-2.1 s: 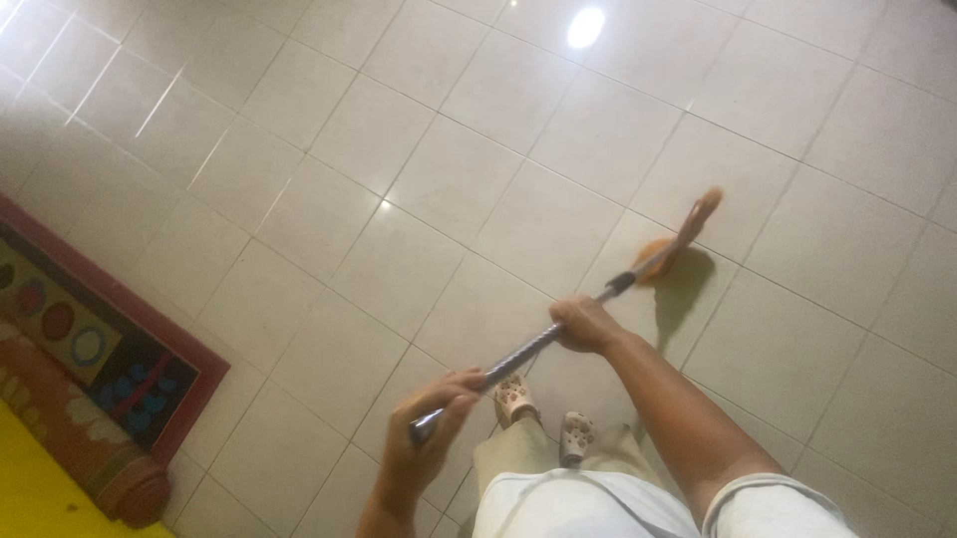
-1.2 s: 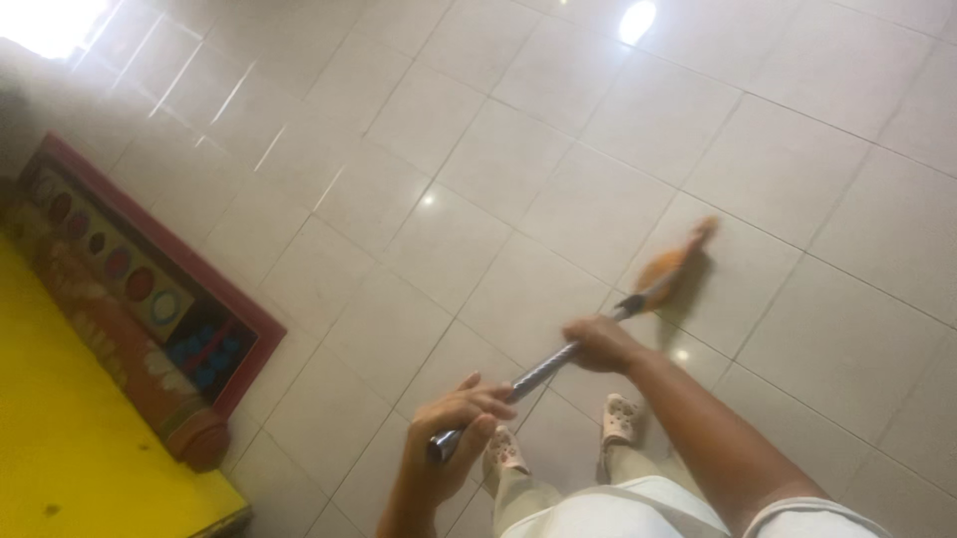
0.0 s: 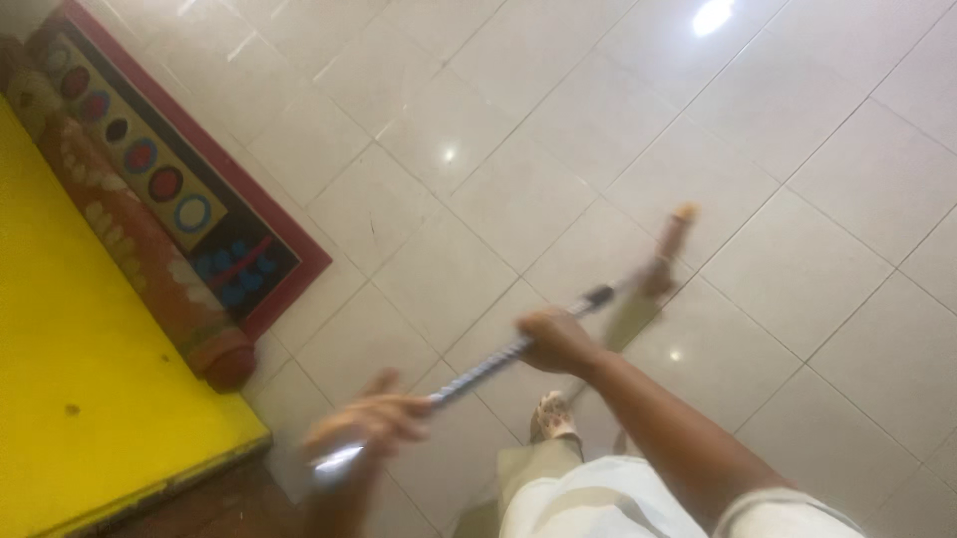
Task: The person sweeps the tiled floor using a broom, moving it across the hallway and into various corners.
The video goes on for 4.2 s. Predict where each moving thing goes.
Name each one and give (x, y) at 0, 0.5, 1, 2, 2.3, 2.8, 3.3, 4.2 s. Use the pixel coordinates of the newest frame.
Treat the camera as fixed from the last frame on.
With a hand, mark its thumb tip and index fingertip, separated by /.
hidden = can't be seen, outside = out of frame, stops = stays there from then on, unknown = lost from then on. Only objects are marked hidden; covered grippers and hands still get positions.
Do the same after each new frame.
broom with orange head and gray handle: (580, 308) (483, 309) (663, 312) (479, 408) (626, 375) (521, 360) (688, 374) (740, 367)
left hand: (373, 441)/(401, 451) (510, 417)/(492, 416) (570, 403)/(576, 408) (482, 534)/(472, 519) (524, 480)/(531, 478) (429, 510)/(432, 502) (586, 445)/(591, 445) (796, 441)/(768, 435)
right hand: (517, 348)/(530, 347) (456, 333)/(469, 332) (606, 347)/(613, 348) (467, 417)/(476, 406) (582, 400)/(586, 398) (455, 399)/(477, 397) (611, 383)/(616, 384) (663, 350)/(663, 353)

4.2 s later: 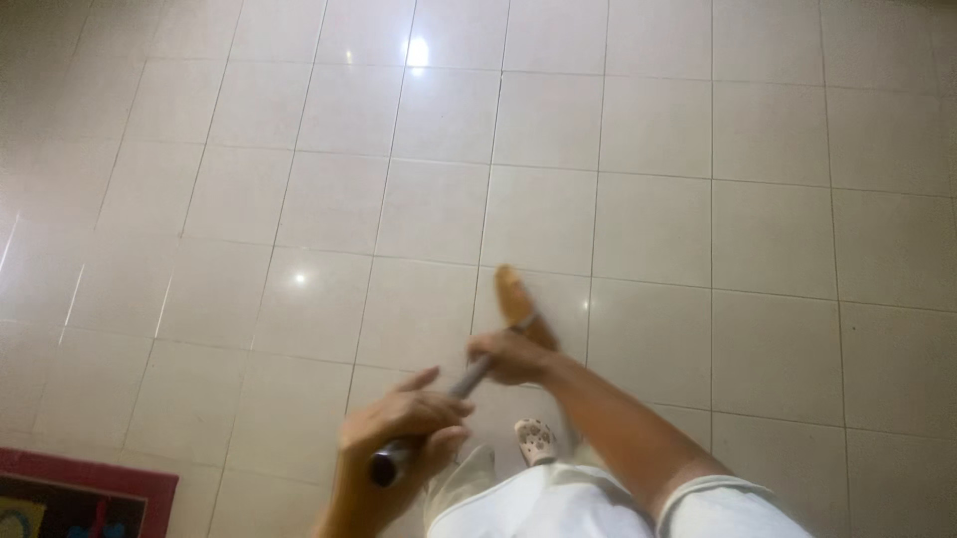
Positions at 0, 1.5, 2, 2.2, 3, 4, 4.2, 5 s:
broom with orange head and gray handle: (493, 353) (464, 225) (532, 213) (533, 175) (463, 233) (561, 215) (608, 177) (729, 310)
left hand: (466, 425)/(455, 430) (332, 329)/(340, 334) (445, 305)/(439, 300) (425, 264)/(424, 267) (382, 309)/(379, 317) (463, 337)/(462, 329) (449, 284)/(442, 282) (629, 61)/(634, 104)
right hand: (476, 362)/(477, 365) (416, 273)/(426, 281) (501, 259)/(502, 264) (496, 216)/(506, 218) (432, 266)/(441, 272) (515, 245)/(528, 241) (536, 199)/(553, 197) (646, 249)/(648, 274)

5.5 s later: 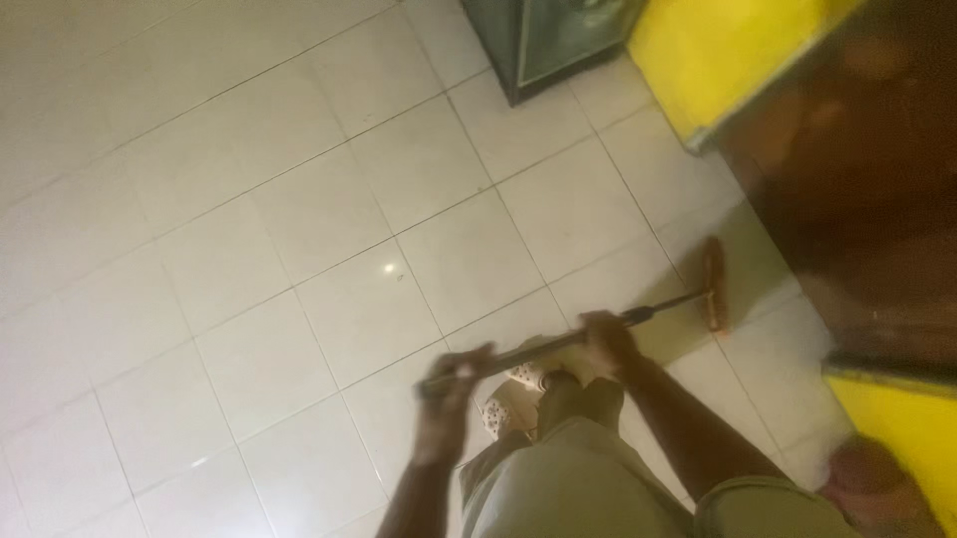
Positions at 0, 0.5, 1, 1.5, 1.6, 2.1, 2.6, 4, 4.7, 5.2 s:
broom with orange head and gray handle: (622, 321) (476, 292) (581, 241) (598, 256) (548, 236) (643, 240) (548, 267) (595, 392) (509, 492) (499, 425)
left hand: (471, 366)/(484, 364) (367, 353)/(384, 347) (429, 344)/(440, 317) (538, 287)/(543, 278) (553, 282)/(550, 275) (557, 326)/(554, 304) (544, 348)/(544, 346) outside outside outside
right hand: (580, 337)/(581, 332) (448, 298)/(456, 307) (536, 280)/(545, 282) (553, 285)/(556, 290) (512, 267)/(519, 275) (593, 275)/(605, 278) (516, 294)/(528, 302) (561, 394)/(573, 386) (493, 450)/(500, 436) (488, 404)/(501, 397)

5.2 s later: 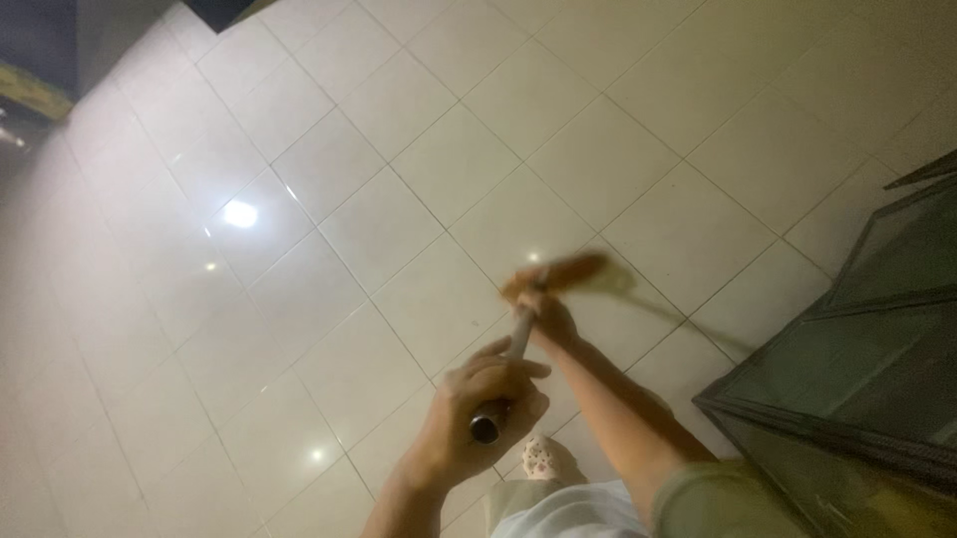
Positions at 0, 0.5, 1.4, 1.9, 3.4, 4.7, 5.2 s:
broom with orange head and gray handle: (528, 312) (570, 320) (521, 331) (511, 298) (465, 393) (411, 276) (393, 329)
left hand: (544, 411)/(539, 405) (520, 330)/(518, 321) (516, 505)/(508, 527) (558, 455)/(541, 430) outside/(427, 523) (387, 367)/(391, 362) (328, 423)/(345, 432)
right hand: (514, 311)/(524, 320) (534, 326)/(546, 327) (499, 367)/(507, 368) (510, 341)/(512, 326) (451, 397)/(468, 395) (421, 300)/(426, 300) (403, 368)/(412, 365)

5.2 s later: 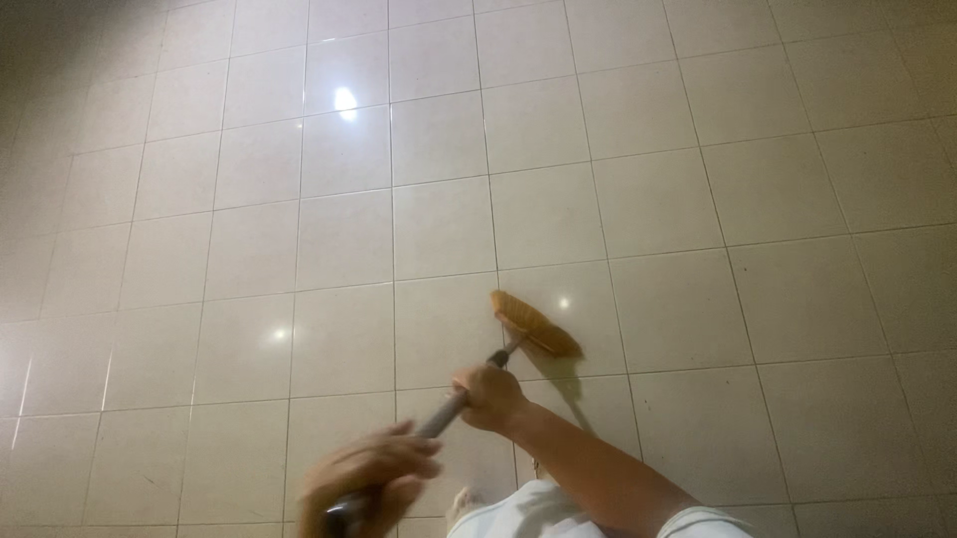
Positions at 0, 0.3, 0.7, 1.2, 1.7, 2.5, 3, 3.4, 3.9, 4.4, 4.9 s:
broom with orange head and gray handle: (489, 369) (550, 302) (494, 297) (473, 341) (416, 360) (356, 329) (364, 381) (488, 280) (378, 336) (517, 247) (327, 369)
left hand: (412, 464)/(417, 476) (501, 413)/(497, 405) (382, 436)/(388, 429) (410, 448)/(409, 446) (288, 533)/(293, 524) (92, 520)/(132, 531) (302, 415)/(310, 404) (365, 388)/(376, 378) (393, 377)/(395, 378) (422, 362)/(432, 353) (349, 350)/(349, 337)
right hand: (459, 391)/(469, 395) (530, 331)/(534, 333) (463, 337)/(474, 339) (459, 373)/(467, 373) (391, 400)/(399, 407) (332, 374)/(351, 373) (364, 385)/(364, 387) (456, 318)/(466, 320) (352, 334)/(351, 332) (483, 283)/(490, 285) (308, 379)/(315, 367)

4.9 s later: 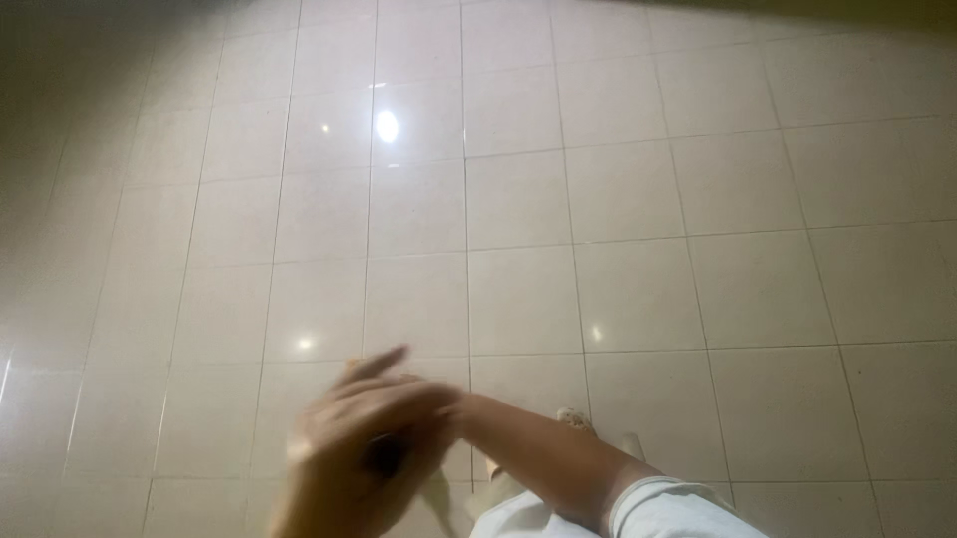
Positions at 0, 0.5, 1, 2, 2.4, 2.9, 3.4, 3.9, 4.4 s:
broom with orange head and gray handle: (392, 426) (540, 303) (499, 349) (546, 304) (369, 337) (525, 276) (398, 317) (554, 262) (434, 323)
left hand: (435, 428)/(435, 416) (466, 414)/(473, 407) (440, 444)/(439, 450) (458, 424)/(460, 428) (309, 521)/(322, 501) (437, 376)/(440, 375) (414, 436)/(408, 432) (442, 365)/(452, 360) (445, 391)/(442, 401)
right hand: (362, 424)/(366, 409) (513, 334)/(519, 338) (477, 381)/(480, 378) (515, 328)/(520, 325) (352, 371)/(377, 373) (499, 309)/(502, 308) (377, 332)/(400, 333) (522, 296)/(525, 295) (416, 338)/(427, 334)

